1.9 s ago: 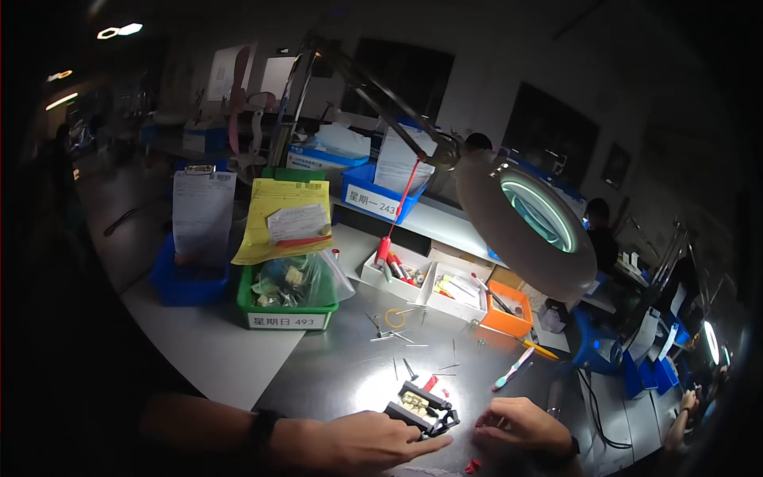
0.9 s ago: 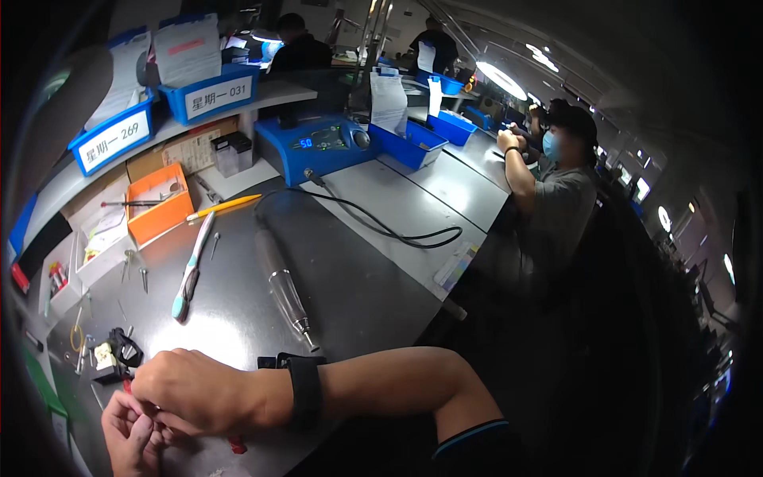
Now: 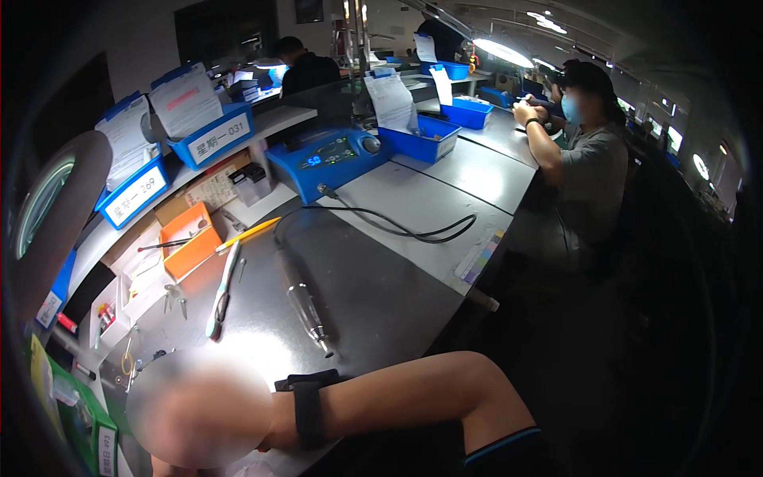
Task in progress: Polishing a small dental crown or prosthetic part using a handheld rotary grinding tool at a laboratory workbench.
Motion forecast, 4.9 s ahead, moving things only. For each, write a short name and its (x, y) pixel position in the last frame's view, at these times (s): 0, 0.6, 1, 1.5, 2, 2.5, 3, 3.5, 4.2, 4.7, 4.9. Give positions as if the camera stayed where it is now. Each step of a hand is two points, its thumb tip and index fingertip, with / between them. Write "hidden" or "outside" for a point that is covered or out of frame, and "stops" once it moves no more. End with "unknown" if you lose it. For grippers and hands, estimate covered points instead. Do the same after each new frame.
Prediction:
air nozzle with red hose: hidden hidden hidden hidden (484, 378) (484, 395) (484, 387) hidden hidden (483, 389) (479, 389)
left hand: (190, 417)/(187, 403) (167, 474)/(155, 455) outside (475, 428)/(478, 427) (453, 434)/(461, 425) (459, 425)/(457, 408) (459, 414)/(461, 407) unknown
right hand: (195, 420)/(184, 401) (495, 293)/(499, 291) (515, 369)/(508, 335) (496, 370)/(469, 382) (470, 386)/(469, 381) (473, 410)/(473, 394) (474, 398)/(475, 385) (483, 387)/(486, 388) (474, 400)/(476, 396) (461, 405)/(471, 389) (457, 401)/(472, 391)

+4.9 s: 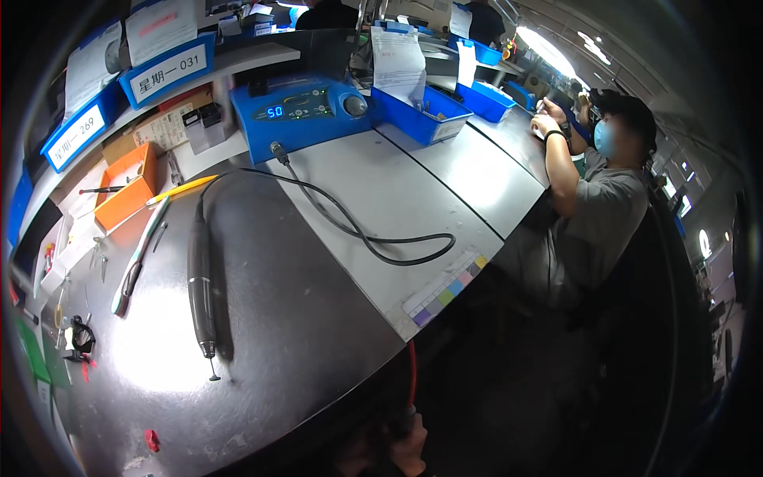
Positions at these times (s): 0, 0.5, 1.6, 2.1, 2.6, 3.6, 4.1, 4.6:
left hand: (378, 415)/(394, 413) (387, 440)/(394, 437) (388, 450)/(388, 449) (381, 451)/(384, 449) (377, 449)/(379, 447) (364, 450)/(365, 447) outside unknown
right hand: (381, 423)/(400, 416) (410, 413)/(398, 409) (407, 418)/(391, 417) (403, 417)/(391, 410) (399, 418)/(386, 413) (404, 412)/(399, 407) (442, 405)/(445, 374) unknown

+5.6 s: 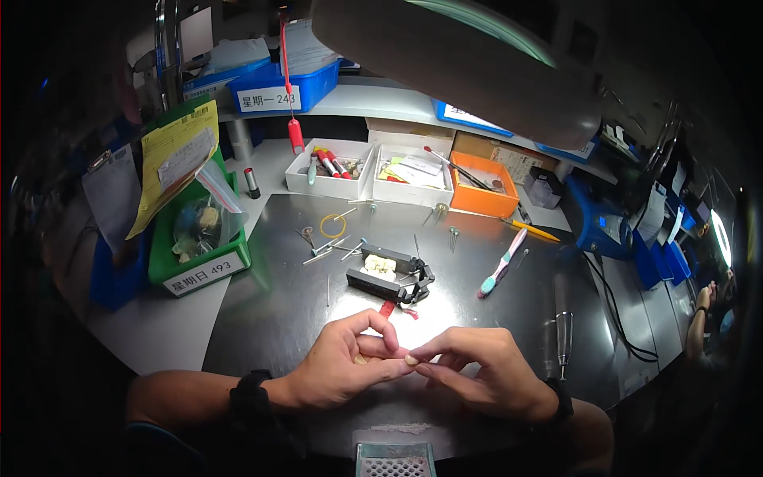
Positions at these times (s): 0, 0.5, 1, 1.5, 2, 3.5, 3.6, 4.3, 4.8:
ivory dental crown: (360, 359) (372, 364) (384, 369) (413, 358) (420, 347) (420, 361) (423, 360) (424, 370) (425, 367)
ivory dental crown: (411, 360) (428, 363) (432, 364) (432, 362) (438, 358) (431, 366) (432, 366) (441, 355) (441, 355)
left hand: (403, 364)/(398, 346) (398, 378)/(411, 340) (367, 368)/(383, 351) (402, 371)/(414, 353) (406, 355)/(419, 338) (409, 374)/(425, 354) (410, 373)/(425, 353) (414, 390)/(423, 361) (414, 382)/(426, 356)
right hand: (429, 371)/(424, 356) (437, 370)/(433, 356) (445, 367)/(437, 352) (447, 371)/(442, 352) (447, 366)/(445, 342) (441, 370)/(446, 353) (441, 371)/(446, 354) (442, 377)/(440, 360) (444, 374)/(446, 354)

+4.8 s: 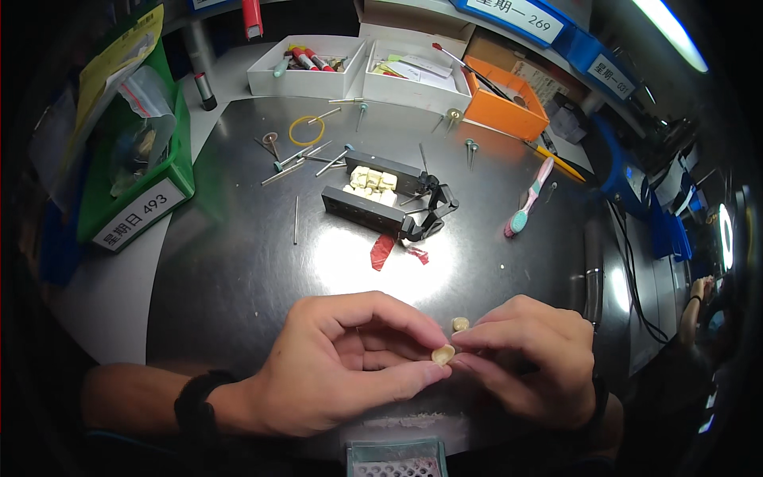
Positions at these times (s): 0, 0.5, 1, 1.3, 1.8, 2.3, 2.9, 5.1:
rotary grinding handpiece: (593, 274) (592, 277) (682, 259) (631, 332) (657, 264) (634, 314) (566, 318) (575, 352)
ivory dental crown: (442, 354) (440, 361) (444, 351) (449, 352) (442, 355) (447, 383) (439, 380) (452, 371)
left hand: (426, 378)/(445, 340) (427, 389)/(445, 348) (432, 377)/(453, 340) (435, 375)/(454, 336) (431, 376)/(449, 337) (432, 401)/(451, 367) (425, 397)/(437, 364) (437, 396)/(462, 356)
right hand: (466, 360)/(476, 335) (590, 267)/(602, 229) (726, 251)/(698, 198) (681, 366)/(622, 239) (652, 233)/(629, 199) (656, 340)/(600, 245) (539, 310)/(499, 269) (581, 352)/(551, 348)

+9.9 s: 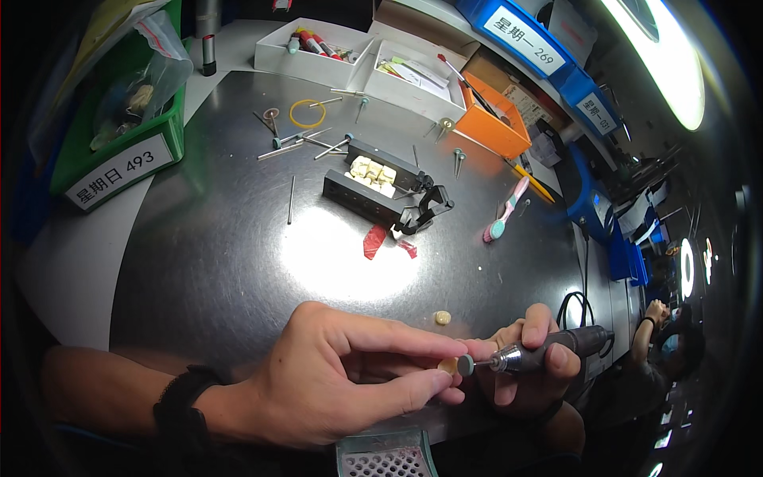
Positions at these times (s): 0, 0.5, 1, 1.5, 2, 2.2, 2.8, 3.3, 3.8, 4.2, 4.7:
left hand: (437, 382)/(461, 352) (437, 384)/(464, 354) (433, 377)/(463, 352) (432, 380)/(457, 354) (433, 383)/(459, 361) (431, 384)/(460, 362) (431, 381)/(458, 359) (429, 385)/(454, 363) (431, 381)/(445, 345) (428, 383)/(430, 350) (424, 379)/(424, 350)
right hand: (559, 350)/(533, 337) (568, 344)/(539, 339) (559, 356)/(532, 343) (556, 358)/(529, 347) (559, 355)/(530, 348) (561, 356)/(532, 347) (562, 348)/(535, 340) (563, 345)/(536, 338) (564, 353)/(537, 325) (554, 365)/(534, 338) (543, 363)/(526, 340)

